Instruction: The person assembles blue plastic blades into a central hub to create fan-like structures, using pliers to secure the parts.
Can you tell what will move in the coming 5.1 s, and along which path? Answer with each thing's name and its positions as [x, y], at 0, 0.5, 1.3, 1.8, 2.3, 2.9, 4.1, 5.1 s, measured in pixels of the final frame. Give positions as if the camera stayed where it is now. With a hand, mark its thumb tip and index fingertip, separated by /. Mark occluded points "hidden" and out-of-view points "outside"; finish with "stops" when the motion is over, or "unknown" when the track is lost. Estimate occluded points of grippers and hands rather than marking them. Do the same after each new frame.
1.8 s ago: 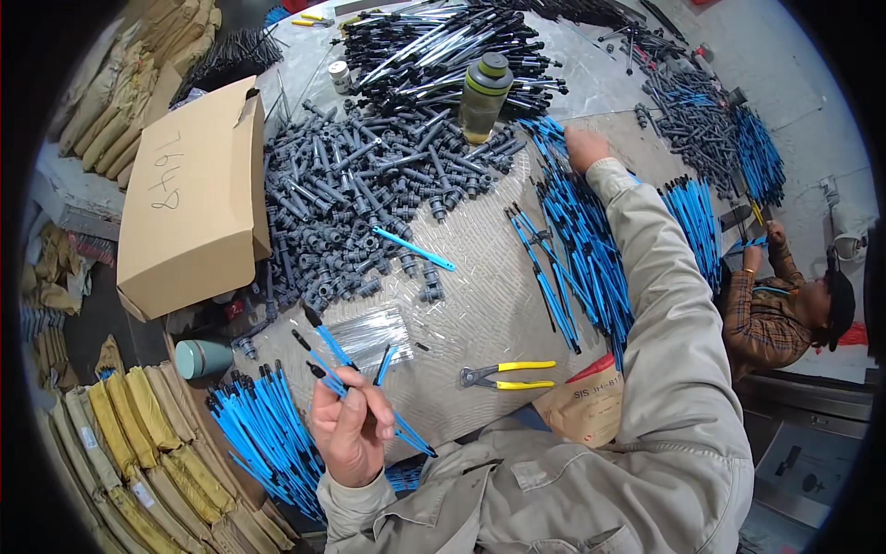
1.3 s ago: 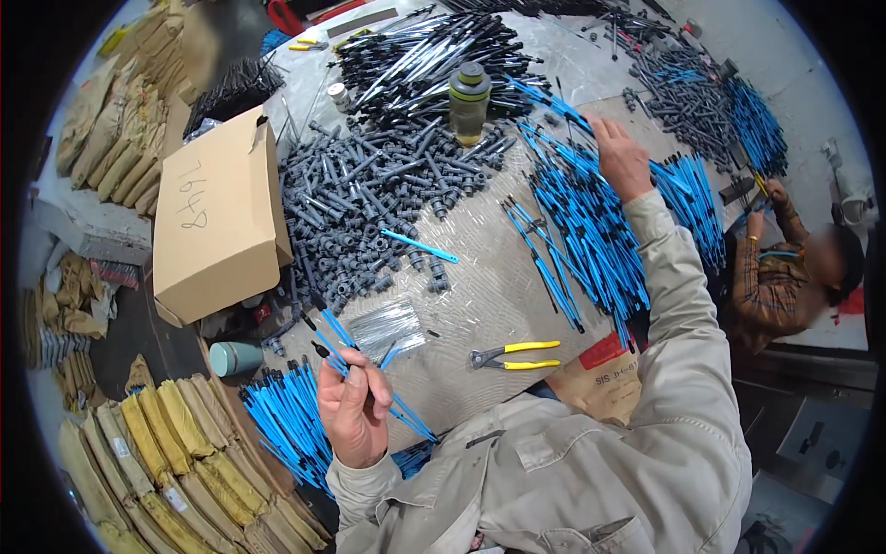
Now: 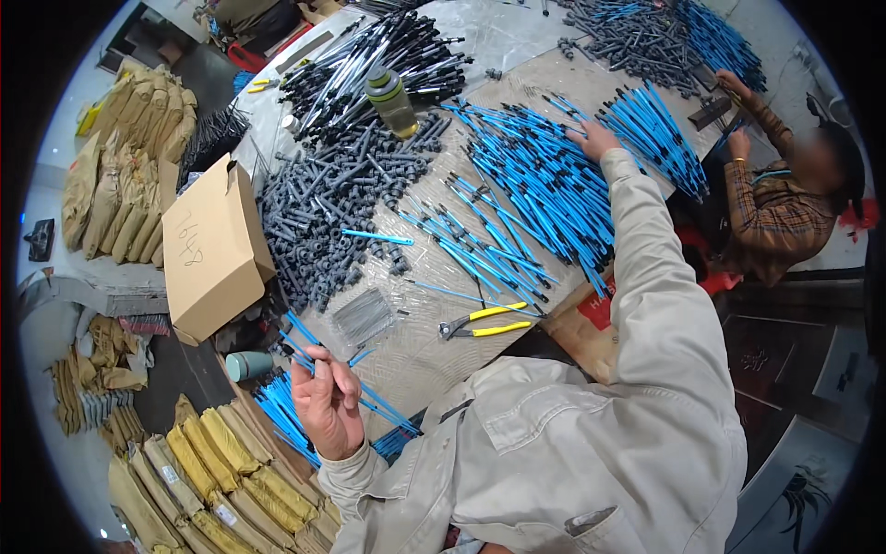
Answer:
bundle of blue ribs with black tips: [330, 366] [360, 316] [365, 295] [318, 336] [323, 345] [375, 289] [373, 336] [336, 388]
large pile of blue ribs: [537, 180] [544, 191] [504, 219] [509, 232] stops
blue hinged rib: hidden hidden hidden [450, 132] [461, 113] [405, 226] hidden hidden
left hand: [316, 364]/[319, 351] [343, 309]/[350, 297] [348, 285]/[353, 276] [289, 326]/[305, 314] [318, 343]/[325, 330] [358, 272]/[361, 248] [364, 329]/[371, 324] [299, 374]/[328, 370]
right hand: [561, 129]/[574, 119] [531, 196]/[541, 185] [537, 211]/[552, 191] [535, 110]/[523, 114] [463, 127]/[475, 128] [434, 230]/[427, 216] [409, 338]/[381, 323] [537, 266]/[542, 256]

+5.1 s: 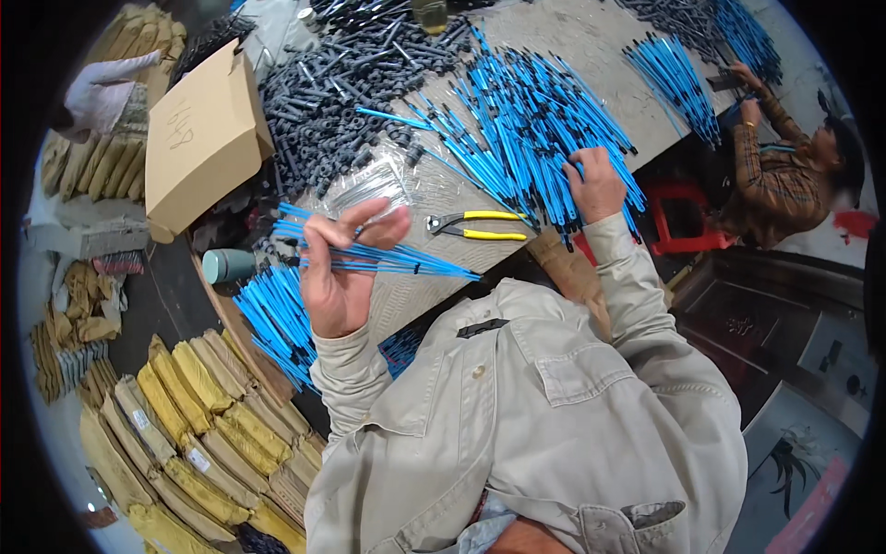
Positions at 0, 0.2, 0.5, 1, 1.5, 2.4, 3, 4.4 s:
bundle of blue ribs with black tips: [353, 247] [402, 225] [417, 219] [405, 213] [415, 178] [417, 172] [412, 162] [451, 178]
blue hinged rib: hidden hidden hidden [544, 110] [517, 179] [503, 197] [461, 189] hidden
left hand: [305, 227]/[347, 221] [351, 185]/[390, 199] [380, 175]/[416, 194] [389, 171]/[418, 168] [419, 145]/[426, 134] [419, 137]/[429, 131] [405, 141]/[400, 130] [454, 149]/[458, 148]
right hand: [564, 167]/[570, 158] [567, 176]/[578, 163] [561, 144]/[574, 138] [546, 110]/[541, 111] [503, 136]/[487, 145] [491, 176]/[487, 156] [482, 173]/[480, 159] [521, 175]/[519, 162]

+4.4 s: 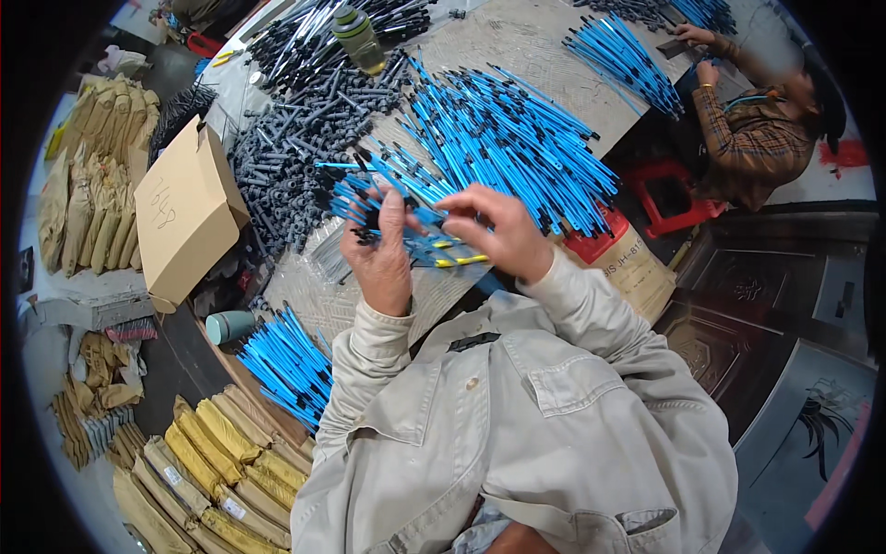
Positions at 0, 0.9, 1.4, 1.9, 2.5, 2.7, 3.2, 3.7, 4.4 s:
bundle of blue ribs with black tips: [395, 222] [352, 228] [351, 222] [322, 254] [322, 254] [334, 241] [325, 230] [278, 281] [302, 358]
blue hinged rib: hidden [537, 79] [393, 192] hidden hidden hidden hidden hidden hidden
left hand: [386, 197]/[394, 194] [340, 204]/[351, 190] [337, 198]/[341, 187] [283, 228]/[266, 204] [252, 260]/[262, 232] [267, 245]/[283, 219] [272, 234]/[288, 203] [257, 297]/[254, 261] [279, 459]/[255, 448]
right hand: [464, 203]/[460, 190] [578, 155]/[577, 146] [480, 227]/[477, 218] [637, 224]/[628, 218] [642, 199]/[628, 188] [638, 174]/[627, 160] [574, 220]/[556, 205] [524, 217]/[520, 208] [490, 228]/[481, 220]

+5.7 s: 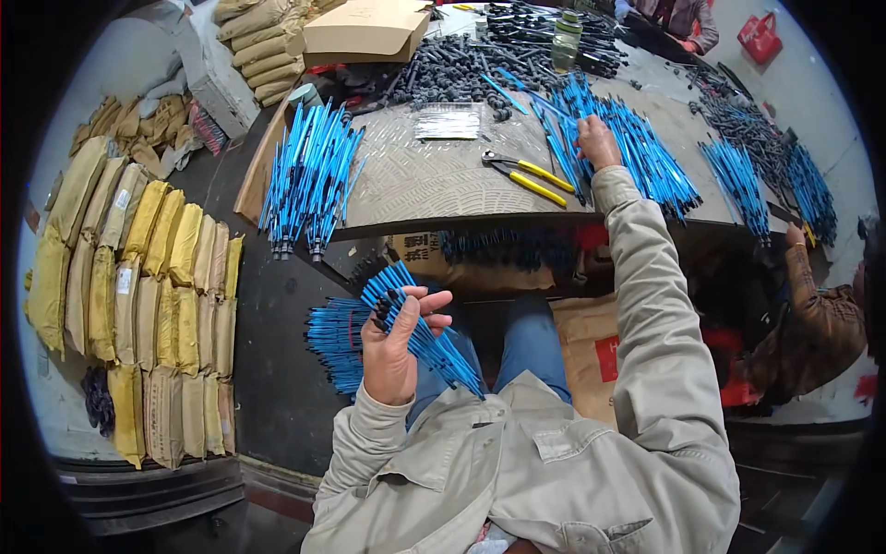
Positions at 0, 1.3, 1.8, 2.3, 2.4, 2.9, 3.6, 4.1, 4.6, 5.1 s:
bundle of blue ribs with black tips: [415, 325] [440, 266] [487, 224] [472, 237] [473, 235] [436, 230] [518, 279] [531, 277] [514, 262] [482, 251]
blue hinged rib: [551, 108] [604, 100] [511, 200] [487, 210] [474, 204] hidden hidden hidden hidden hidden
left hand: [412, 301]/[420, 289] [445, 236]/[452, 228] [487, 196]/[493, 193] [481, 216]/[475, 205] [476, 218]/[470, 206] [446, 223]/[447, 210] [540, 299]/[544, 274] [552, 307]/[556, 287] [537, 290]/[539, 276] [529, 256]/[537, 244]
right hand: [575, 125]/[581, 130] [604, 126]/[606, 124] [556, 259]/[558, 241] [530, 286]/[530, 261] [526, 286]/[526, 262] [505, 276]/[500, 260] [518, 280]/[521, 264] [530, 280]/[543, 269] [536, 236]/[520, 218] [541, 266]/[460, 285]

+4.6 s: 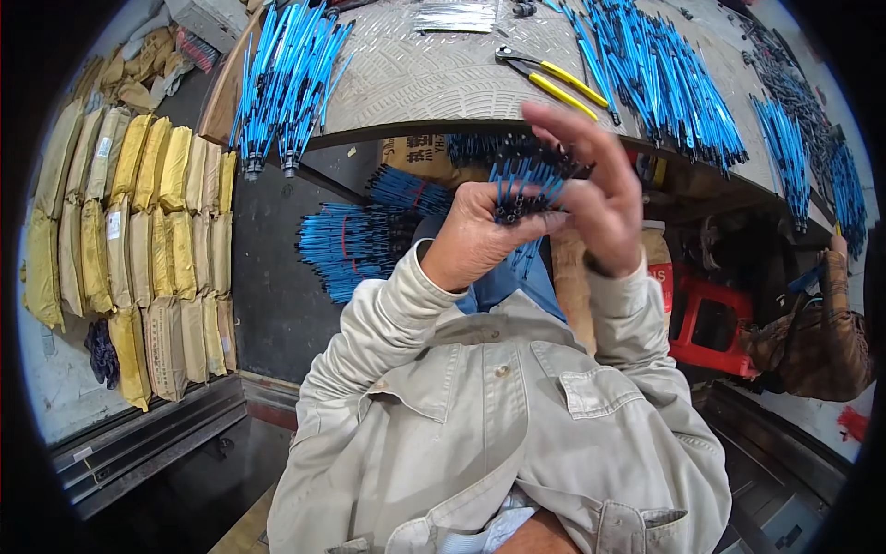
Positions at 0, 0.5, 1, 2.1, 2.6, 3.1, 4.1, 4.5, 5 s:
bundle of blue ribs with black tips: [526, 187] [481, 171] [452, 161] [450, 121] [442, 117] [438, 104] [433, 100] [431, 102] [429, 94]
thin metal wire: hidden hidden hidden hidden hidden outside [467, 76] [451, 70] [454, 67]
left hand: [552, 225]/[557, 207] [548, 200]/[561, 179] [456, 137]/[495, 130] [480, 149]/[488, 135] [465, 143]/[474, 132] [461, 126]/[466, 114] [445, 112]/[443, 119] [442, 113]/[440, 127] [440, 108]/[459, 97]
right hand: [559, 160]/[539, 132] [560, 193]/[457, 204] [533, 271]/[447, 234] outside [459, 14]/[462, 14] outside [504, 88]/[493, 62] [493, 95]/[471, 62] [483, 94]/[472, 59]

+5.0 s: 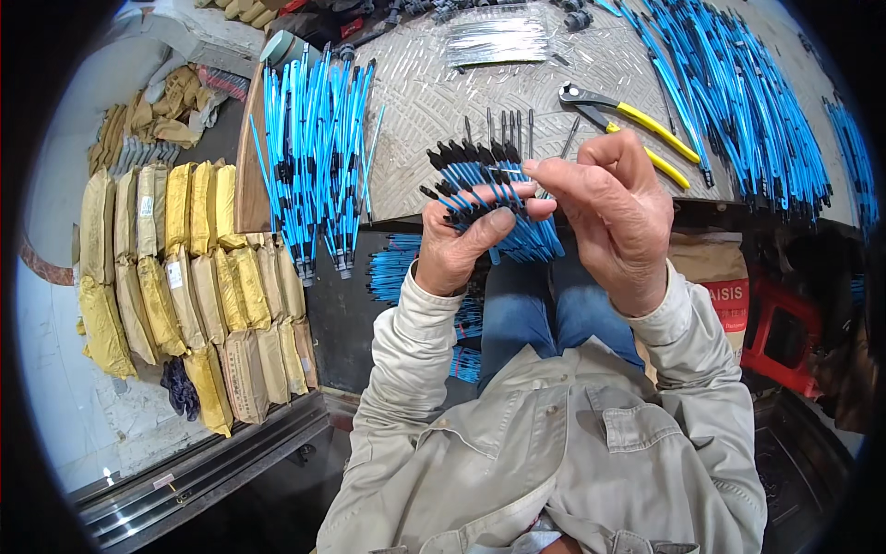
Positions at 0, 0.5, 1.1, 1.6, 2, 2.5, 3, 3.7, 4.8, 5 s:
thin metal wire: [515, 170] [508, 181] [507, 183] [508, 178] [511, 187] [502, 193] [491, 193] [486, 193] [497, 192] [496, 192]
right hand: [557, 199]/[540, 170] [565, 207]/[541, 180] [567, 200]/[536, 174] [560, 202]/[540, 178] [561, 201]/[530, 184] [544, 197]/[528, 180] [545, 206]/[525, 190] [539, 198]/[522, 180] [503, 27]/[500, 23] [505, 27]/[502, 23]

